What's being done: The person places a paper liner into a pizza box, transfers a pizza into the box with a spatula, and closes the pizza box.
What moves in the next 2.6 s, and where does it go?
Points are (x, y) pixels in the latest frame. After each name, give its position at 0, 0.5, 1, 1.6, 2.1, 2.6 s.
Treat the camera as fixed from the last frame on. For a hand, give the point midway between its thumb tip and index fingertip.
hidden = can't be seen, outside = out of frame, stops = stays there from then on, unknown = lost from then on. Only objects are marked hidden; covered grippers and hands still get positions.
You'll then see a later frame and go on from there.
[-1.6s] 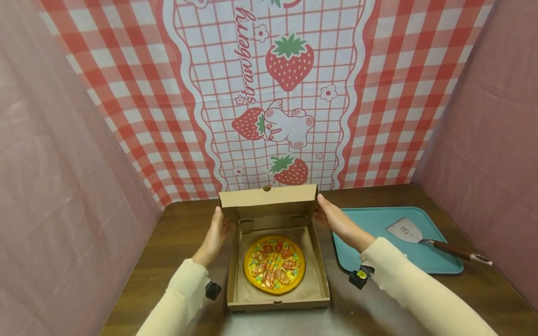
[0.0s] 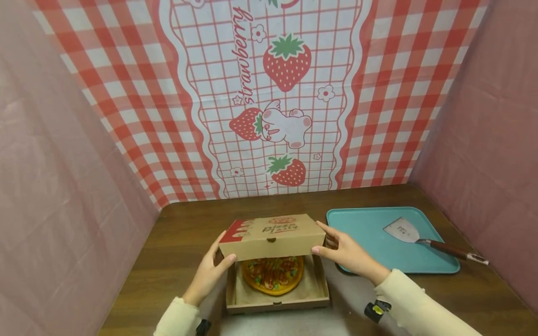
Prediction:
left hand: (236, 241) (237, 251) (241, 262) (242, 270) stops
right hand: (319, 233) (319, 245) (319, 257) (319, 265) stops

